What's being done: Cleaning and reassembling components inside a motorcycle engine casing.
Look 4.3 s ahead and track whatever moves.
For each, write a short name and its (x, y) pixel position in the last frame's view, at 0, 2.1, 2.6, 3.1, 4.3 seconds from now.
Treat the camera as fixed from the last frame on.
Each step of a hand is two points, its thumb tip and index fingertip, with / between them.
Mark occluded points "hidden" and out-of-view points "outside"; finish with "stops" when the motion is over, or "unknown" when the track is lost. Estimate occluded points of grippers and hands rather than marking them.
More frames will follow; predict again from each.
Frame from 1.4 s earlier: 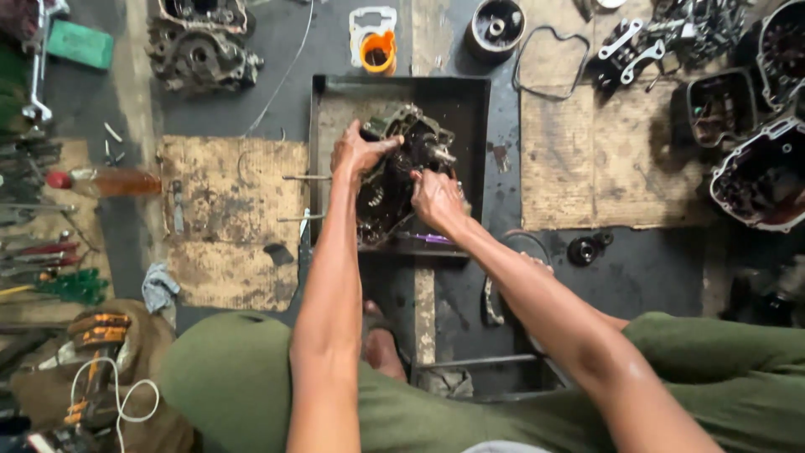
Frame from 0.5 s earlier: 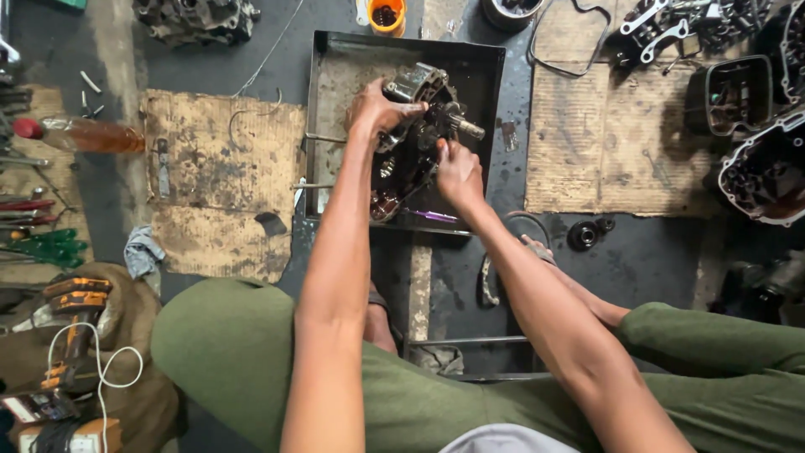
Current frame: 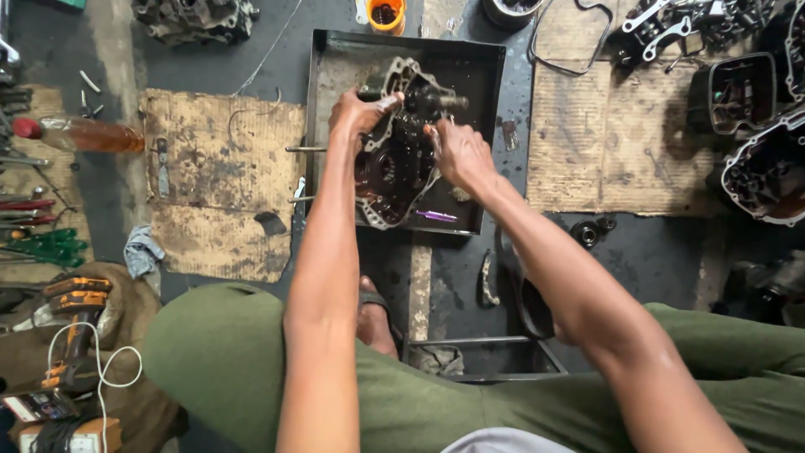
engine crankcase half with long studs: (398, 145) (414, 132) (396, 130) (407, 127) (372, 172)
left hand: (404, 100)/(372, 100) (344, 200)/(312, 183) (364, 172)/(332, 152) (406, 65)/(384, 50) (342, 124)/(317, 108)

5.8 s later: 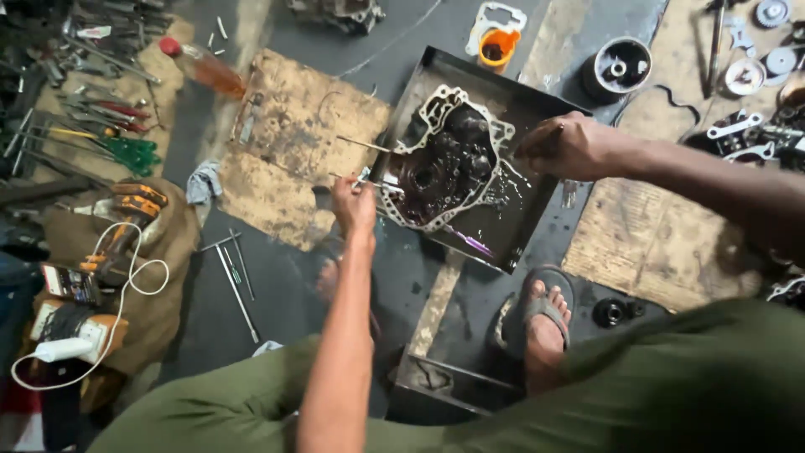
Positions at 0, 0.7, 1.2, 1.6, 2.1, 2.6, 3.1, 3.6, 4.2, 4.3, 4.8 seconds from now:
engine crankcase half with long studs: (447, 161) (501, 125) (501, 133) (503, 129) (503, 131) stops
wooden-handled cleaning brush: (535, 141) (476, 207) (483, 156) (473, 174) (476, 179) (477, 182) (475, 187) (516, 169) (566, 203) (565, 203) (567, 183)
left hand: (369, 180)/(359, 175) (458, 184)/(432, 167) (461, 188)/(430, 161) (453, 194)/(441, 166) (445, 162)/(438, 153) (450, 164)/(437, 153) (442, 167)/(438, 161) (462, 193)/(445, 161) (465, 189)/(443, 161) (466, 186)/(445, 156) (459, 173)/(451, 158)
right hand: (533, 160)/(518, 149) (473, 189)/(467, 176) (462, 167)/(465, 159) (459, 182)/(462, 179) (464, 184)/(474, 182) (470, 183)/(477, 181) (461, 188)/(469, 185) (504, 179)/(508, 173) (567, 204)/(580, 180) (558, 208)/(579, 185) (561, 184)/(579, 180)

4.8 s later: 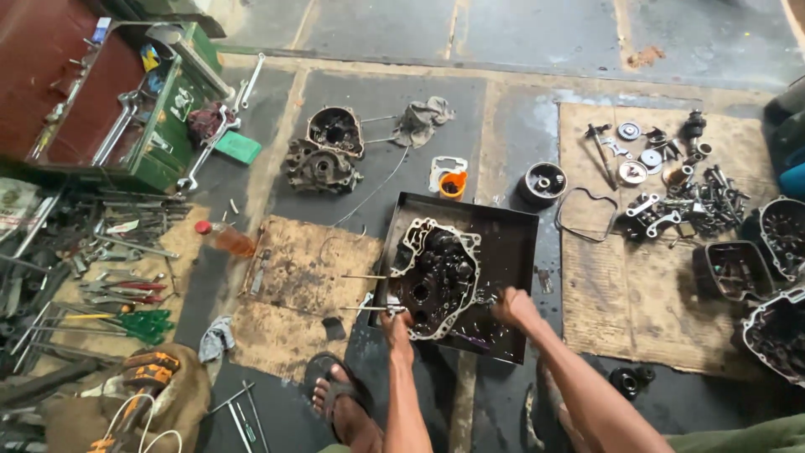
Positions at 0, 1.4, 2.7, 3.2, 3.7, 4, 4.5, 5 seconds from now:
engine crankcase half with long studs: (434, 274) (446, 282) (448, 295) (451, 296) (456, 293) (458, 284) (462, 289) (458, 296)
wooden-handled cleaning brush: (496, 302) (428, 327) (520, 301) (517, 302) (525, 311) stops
left hand: (404, 314)/(395, 303) (391, 314)/(405, 306) (413, 321)/(409, 312) (411, 320)/(410, 313) (415, 327)/(413, 319) (410, 309)/(415, 305) (417, 311)/(421, 309) (414, 331)/(413, 329)
right hand: (493, 304)/(506, 298) (425, 333)/(435, 333) (518, 321)/(526, 313) (512, 328)/(509, 321) (437, 302)/(438, 296) (425, 323)/(421, 304) (425, 334)/(421, 318) (422, 343)/(424, 309)

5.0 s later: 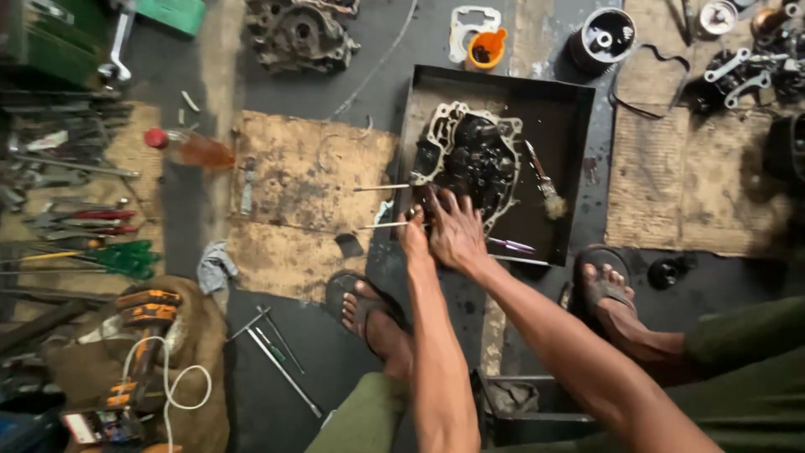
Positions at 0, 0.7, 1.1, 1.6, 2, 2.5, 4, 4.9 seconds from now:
right hand: (436, 218)/(436, 182) (446, 208)/(446, 181) (447, 226)/(438, 184) (464, 248)/(441, 207) (458, 234)/(443, 197) (452, 226)/(437, 189) (458, 244)/(445, 225) (471, 239)/(457, 229)

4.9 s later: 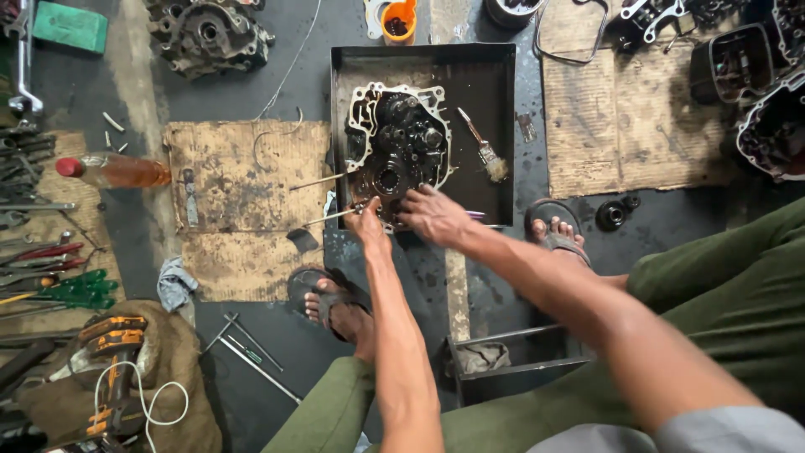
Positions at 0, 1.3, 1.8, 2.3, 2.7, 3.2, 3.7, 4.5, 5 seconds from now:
small dark scouring pad: hidden hidden hidden (416, 213) (424, 218) (435, 203) (424, 205) (389, 214) (390, 225)
left hand: (378, 197)/(361, 190) (375, 199)/(360, 191) (377, 198)/(359, 191) (378, 200)/(359, 193) (375, 201)/(356, 194) (372, 202)/(352, 195) (370, 200)/(351, 191) (331, 192)/(346, 180) (321, 206)/(351, 184)
right hand: (417, 225)/(402, 216) (426, 199)/(413, 177) (430, 205)/(420, 198) (427, 222)/(416, 211) (434, 225)/(426, 215) (429, 199)/(432, 196) (425, 218)/(422, 210) (398, 233)/(391, 227) (389, 239)/(379, 231)

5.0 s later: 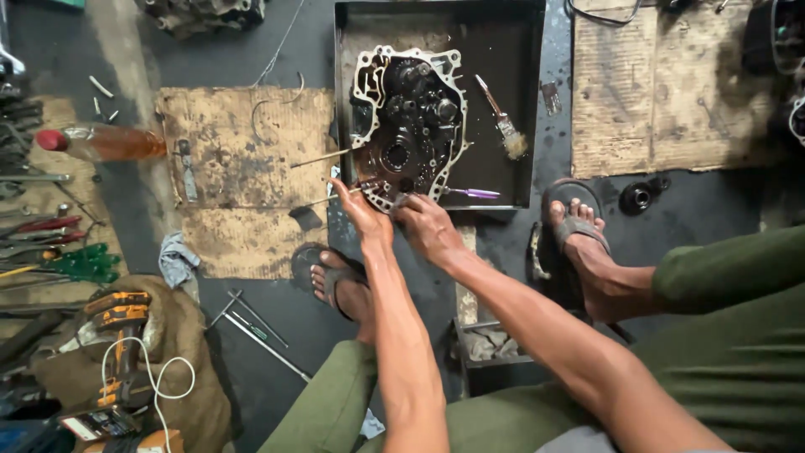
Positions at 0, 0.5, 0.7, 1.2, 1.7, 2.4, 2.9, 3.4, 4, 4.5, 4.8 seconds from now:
engine crankcase half with long studs: (407, 125) (404, 122) (404, 115) (399, 125) (399, 122) (399, 123) (390, 123) (387, 116) (390, 122) (395, 119) (393, 114)
small dark scouring pad: (399, 201) (374, 199) (400, 181) (464, 140) (484, 135) (455, 94) (444, 101) (442, 104) (436, 141) (454, 119) hidden
left hand: (328, 179)/(360, 156) (329, 185)/(362, 166) (328, 182)/(362, 169) (375, 180)/(356, 162) (384, 188)/(355, 175) (394, 188)/(358, 186) (395, 182)/(353, 193) (392, 177)/(354, 189) (393, 178)/(360, 192) (397, 175)/(359, 186) (396, 169)/(362, 180)
right hand: (397, 217)/(387, 208) (378, 215)/(367, 204) (369, 205)/(358, 192) (481, 153)/(471, 145) (504, 131)/(492, 120) (463, 98)/(464, 90) (450, 125)/(440, 102) (453, 122)/(440, 102) (438, 153)/(431, 141) (459, 121)/(451, 112) (485, 91)/(490, 92)

